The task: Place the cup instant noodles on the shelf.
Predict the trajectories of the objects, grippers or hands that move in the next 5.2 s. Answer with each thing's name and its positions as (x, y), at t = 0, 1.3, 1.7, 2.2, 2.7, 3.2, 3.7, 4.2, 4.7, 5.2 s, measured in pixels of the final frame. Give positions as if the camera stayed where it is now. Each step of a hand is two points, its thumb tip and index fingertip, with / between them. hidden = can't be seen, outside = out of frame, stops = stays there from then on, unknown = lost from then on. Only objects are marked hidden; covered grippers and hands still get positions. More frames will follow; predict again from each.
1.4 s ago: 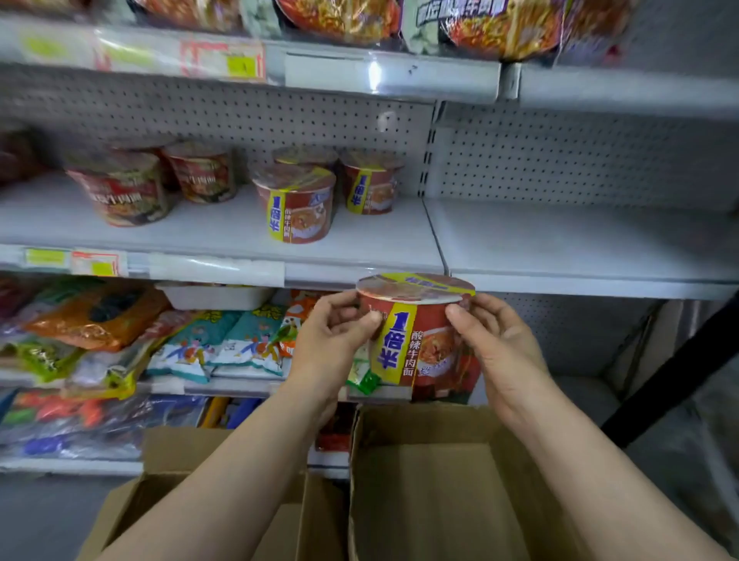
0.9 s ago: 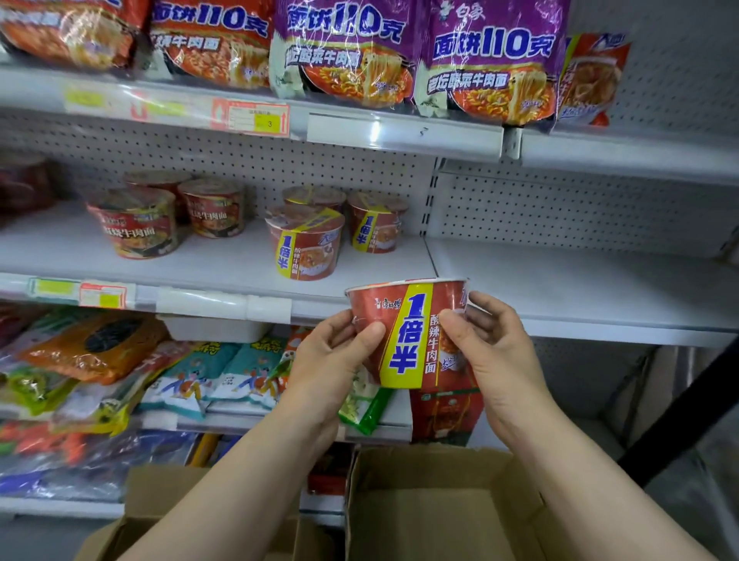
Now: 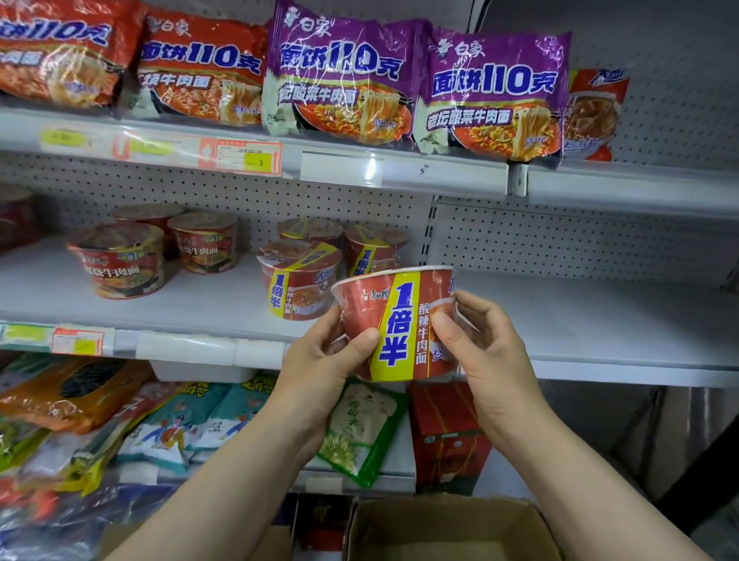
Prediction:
red cup of instant noodles with yellow stripe: (396, 323) (380, 289) (378, 288) (377, 286) (379, 297) stops
left hand: (379, 337)/(366, 305) (370, 303)/(345, 273) (365, 300)/(343, 283) (370, 300)/(344, 284) (377, 298)/(344, 279) (402, 170)/(357, 146) outside (521, 81)/(465, 49) (531, 90)/(507, 67) (495, 129)/(481, 105)
right hand: (439, 324)/(448, 296) (399, 307)/(413, 271) (393, 303)/(410, 271) (390, 301)/(408, 273) (404, 305)/(419, 285) (455, 178)/(458, 166) outside (606, 64)/(592, 43) (550, 98)/(526, 83) (522, 155)/(505, 98)

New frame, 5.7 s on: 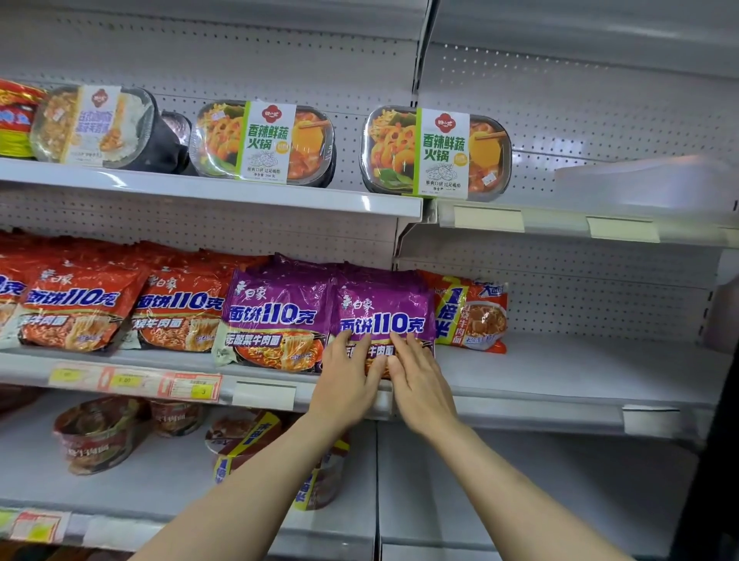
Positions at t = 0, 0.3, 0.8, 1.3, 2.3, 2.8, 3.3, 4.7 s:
left hand: (379, 353)/(367, 331) (381, 348)/(366, 326) (308, 338)/(304, 317) (240, 327)/(248, 313) (190, 316)/(222, 309) (112, 304)/(125, 318) (30, 283)/(68, 299) (123, 288)/(164, 298)
right hand: (392, 354)/(392, 329) (394, 353)/(392, 329) (356, 353)/(360, 327) (270, 336)/(279, 316) (231, 330)/(257, 315) (179, 306)/(187, 308) (136, 292)/(151, 289) (163, 310)/(190, 305)

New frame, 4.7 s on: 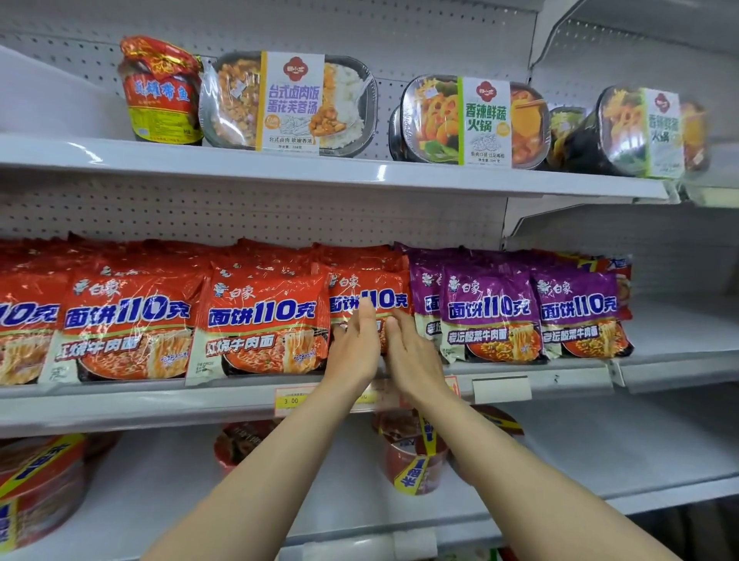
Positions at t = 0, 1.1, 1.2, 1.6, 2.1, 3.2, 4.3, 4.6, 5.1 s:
left hand: (365, 296)/(365, 303) (272, 377)/(256, 351) (257, 390)/(245, 365) (252, 389)/(247, 353) (243, 377)/(247, 351) (221, 366)/(226, 332) (123, 395)/(121, 364) (69, 349)/(100, 313) (196, 271)/(200, 272)
right hand: (393, 316)/(392, 307) (313, 359)/(313, 333) (292, 372)/(293, 341) (273, 377)/(283, 339) (265, 371)/(281, 336) (271, 364)/(288, 337) (136, 374)/(160, 348) (185, 344)/(209, 317) (299, 277)/(317, 268)

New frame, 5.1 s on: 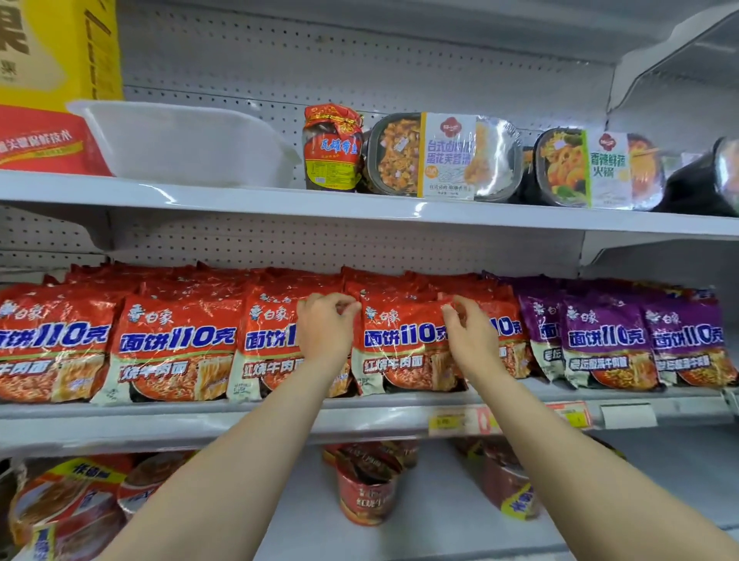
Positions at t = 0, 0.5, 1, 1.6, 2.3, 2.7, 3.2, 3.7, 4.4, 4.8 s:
left hand: (357, 298)/(353, 299) (352, 289)/(352, 294) (343, 291)/(345, 295) (375, 389)/(366, 394) (281, 404)/(262, 387) (294, 393)/(277, 383) (281, 404)/(276, 378) (283, 348)/(278, 331) (340, 297)/(334, 293) (335, 290)/(334, 295)
right hand: (447, 305)/(454, 296) (457, 297)/(458, 294) (458, 293)/(455, 293) (434, 336)/(437, 327) (343, 389)/(343, 360) (332, 406)/(335, 381) (308, 412)/(317, 383) (318, 374)/(324, 350) (320, 366)/(337, 343) (313, 379)/(337, 352)

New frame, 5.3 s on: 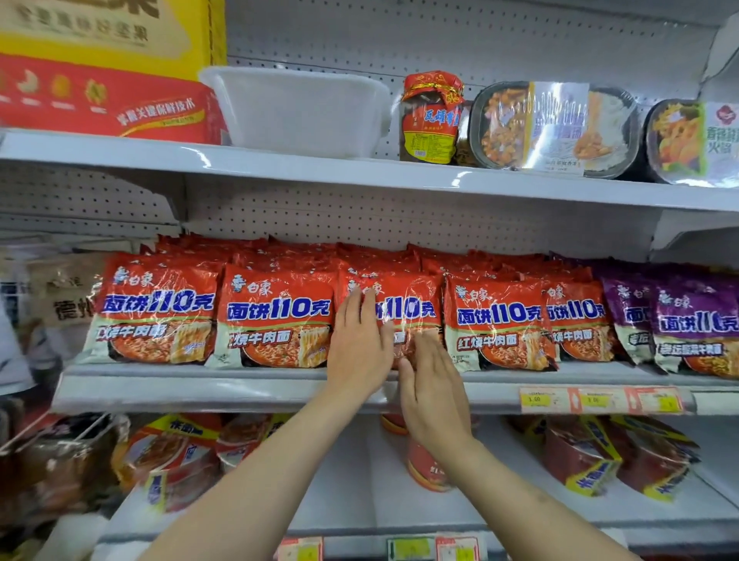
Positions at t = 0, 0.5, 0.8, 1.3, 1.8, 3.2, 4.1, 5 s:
left hand: (387, 316)/(367, 285) (260, 367)/(249, 345) (251, 379)/(237, 355) (250, 376)/(237, 361) (270, 372)/(268, 351) (107, 302)/(90, 276) (122, 278)/(129, 269) (119, 279)/(102, 267)
right hand: (407, 358)/(418, 332) (316, 371)/(324, 341) (284, 381)/(294, 339) (295, 378)/(309, 336) (287, 366)/(289, 340) (170, 344)/(207, 310) (177, 325)/(211, 292) (189, 332)/(215, 296)

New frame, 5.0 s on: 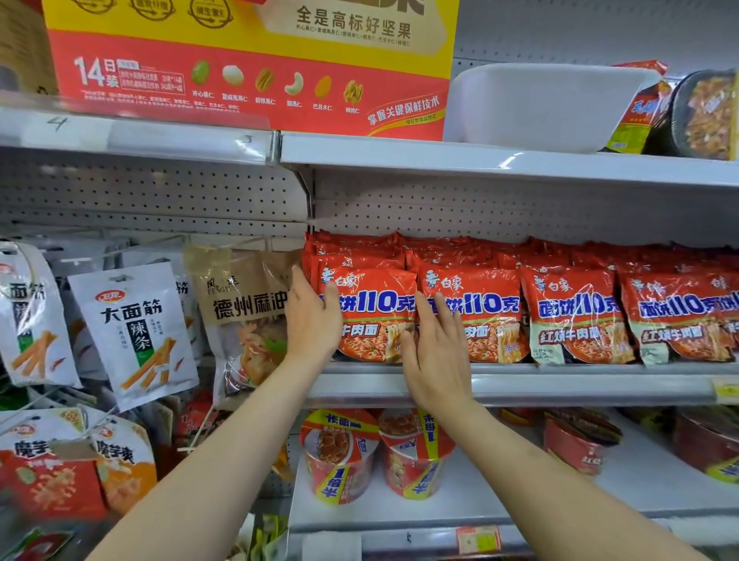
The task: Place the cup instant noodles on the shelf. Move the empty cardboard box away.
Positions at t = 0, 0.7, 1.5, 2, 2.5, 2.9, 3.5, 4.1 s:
left hand: (335, 276)/(298, 264) (367, 346)/(343, 311) (378, 385)/(361, 355) (414, 383)/(384, 350) (608, 436)/(566, 408) outside outside outside
right hand: (408, 327)/(421, 291) (404, 344)/(409, 316) (411, 370)/(429, 337) (439, 369)/(448, 338) (655, 452)/(651, 426) outside outside outside

